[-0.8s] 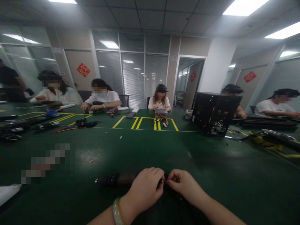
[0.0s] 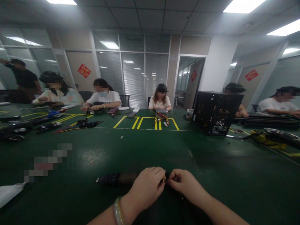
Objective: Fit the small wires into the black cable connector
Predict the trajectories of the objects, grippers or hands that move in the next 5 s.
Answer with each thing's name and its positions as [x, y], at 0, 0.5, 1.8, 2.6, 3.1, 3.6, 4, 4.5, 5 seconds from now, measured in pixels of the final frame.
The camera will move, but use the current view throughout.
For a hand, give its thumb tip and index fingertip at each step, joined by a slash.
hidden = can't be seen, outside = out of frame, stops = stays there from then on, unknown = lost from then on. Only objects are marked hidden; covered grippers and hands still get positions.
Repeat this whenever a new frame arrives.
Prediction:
left hand: [163, 183]/[164, 182] [162, 183]/[165, 181] [156, 178]/[164, 166] [159, 181]/[165, 176] [162, 180]/[165, 178] stops

